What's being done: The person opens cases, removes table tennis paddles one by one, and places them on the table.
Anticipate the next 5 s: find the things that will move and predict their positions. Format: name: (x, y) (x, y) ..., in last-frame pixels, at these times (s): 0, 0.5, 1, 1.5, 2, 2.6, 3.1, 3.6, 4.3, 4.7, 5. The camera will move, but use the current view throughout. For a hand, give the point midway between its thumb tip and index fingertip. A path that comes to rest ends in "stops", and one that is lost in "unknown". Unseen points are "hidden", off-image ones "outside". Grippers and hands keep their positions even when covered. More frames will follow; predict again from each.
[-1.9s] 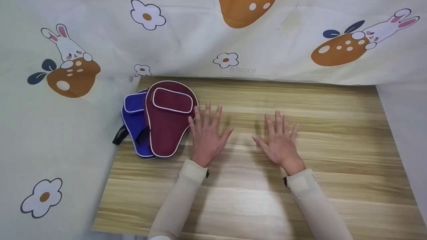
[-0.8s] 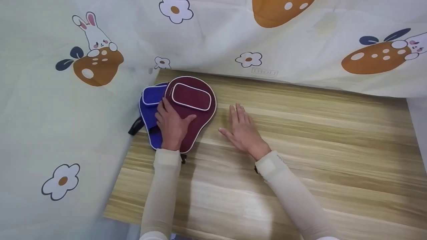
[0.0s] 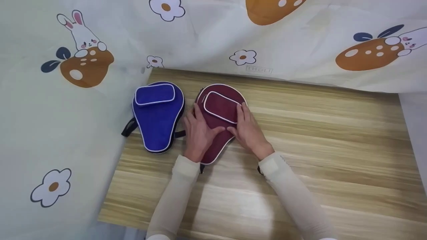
maroon paddle case: (218, 121) (236, 131) (258, 148) stops
left hand: (207, 118) (224, 126) (246, 142) (247, 148) (255, 175) stops
right hand: (231, 118) (248, 124) (271, 140) (274, 140) (258, 109) (240, 116) (239, 119) (240, 118) (237, 115) (242, 114) (247, 114)

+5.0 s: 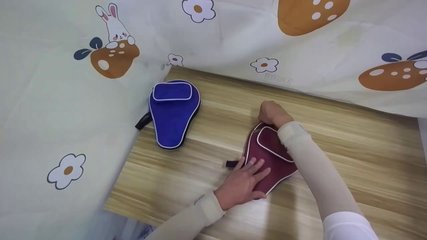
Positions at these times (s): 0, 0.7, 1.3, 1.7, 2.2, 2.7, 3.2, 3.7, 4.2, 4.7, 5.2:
right hand: (261, 121) (276, 121) (291, 128) (294, 131) (293, 131) (306, 144) (307, 168) (292, 185) (273, 199) (256, 210) (245, 209)

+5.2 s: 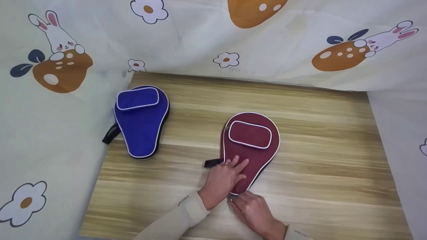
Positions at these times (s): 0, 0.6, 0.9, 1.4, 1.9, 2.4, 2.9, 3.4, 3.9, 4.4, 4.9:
maroon paddle case: (248, 149) (248, 150) (247, 149) (248, 149) (249, 149) (247, 147) (245, 144) (239, 144) (231, 142) (223, 138) (220, 138)
left hand: (244, 170) (244, 170) (244, 169) (250, 175) (248, 171) (243, 169) (233, 166) (218, 161) (199, 154) (188, 149) (195, 149)
right hand: (228, 203) (227, 204) (241, 202) (275, 165) (275, 156) (269, 154) (269, 153) (266, 153) unknown

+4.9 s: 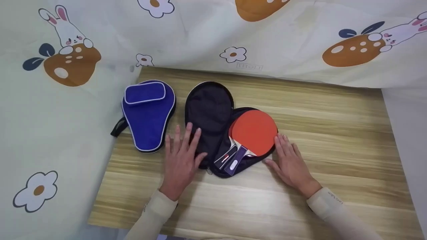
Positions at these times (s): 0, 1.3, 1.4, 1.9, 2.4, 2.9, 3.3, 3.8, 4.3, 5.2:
red paddle with purple handle: (252, 139) (252, 139) (252, 139) (248, 140) (251, 137) (254, 131) (254, 131) (251, 130) (277, 113) (352, 116)
left hand: (200, 144) (204, 157) (208, 156) (225, 169) (214, 165) (222, 165) stops
right hand: (269, 151) (256, 147) (252, 149) (234, 164) (239, 166) (254, 155) (256, 156) (262, 160) (286, 143) (355, 144)

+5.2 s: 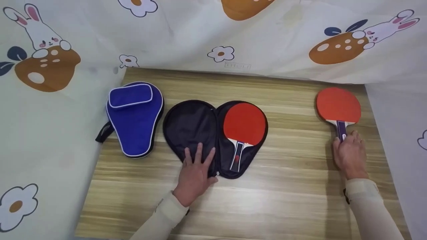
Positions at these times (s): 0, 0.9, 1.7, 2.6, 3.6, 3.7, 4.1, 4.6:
maroon paddle case: (216, 136) (216, 136) (219, 130) (221, 123) stops
red paddle with black handle: (244, 131) (244, 131) (244, 131) (249, 116) (262, 110) (272, 107) (330, 108) (349, 114)
right hand: (342, 139) (342, 134) (265, 125) (244, 141) (265, 139) (274, 138) (325, 136) (344, 137)

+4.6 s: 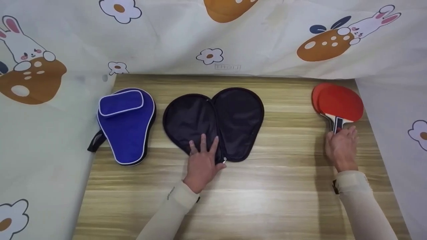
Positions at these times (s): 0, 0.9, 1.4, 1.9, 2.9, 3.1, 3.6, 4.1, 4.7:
maroon paddle case: (213, 125) (213, 125) (213, 125) (213, 125) (216, 126) (216, 125) (217, 119) (212, 115) (212, 115)
blue paddle case: (126, 125) (126, 125) (126, 125) (127, 123) (134, 127) (138, 124) (173, 122) (216, 131) (232, 138)
left hand: (219, 153) (213, 151) (142, 125) (128, 131) (129, 139) (131, 141) (161, 142) (203, 151) (225, 157)
right hand: (337, 133) (334, 133) (319, 119) (259, 117) (217, 135) (218, 134) (219, 124) (249, 106) (239, 126)

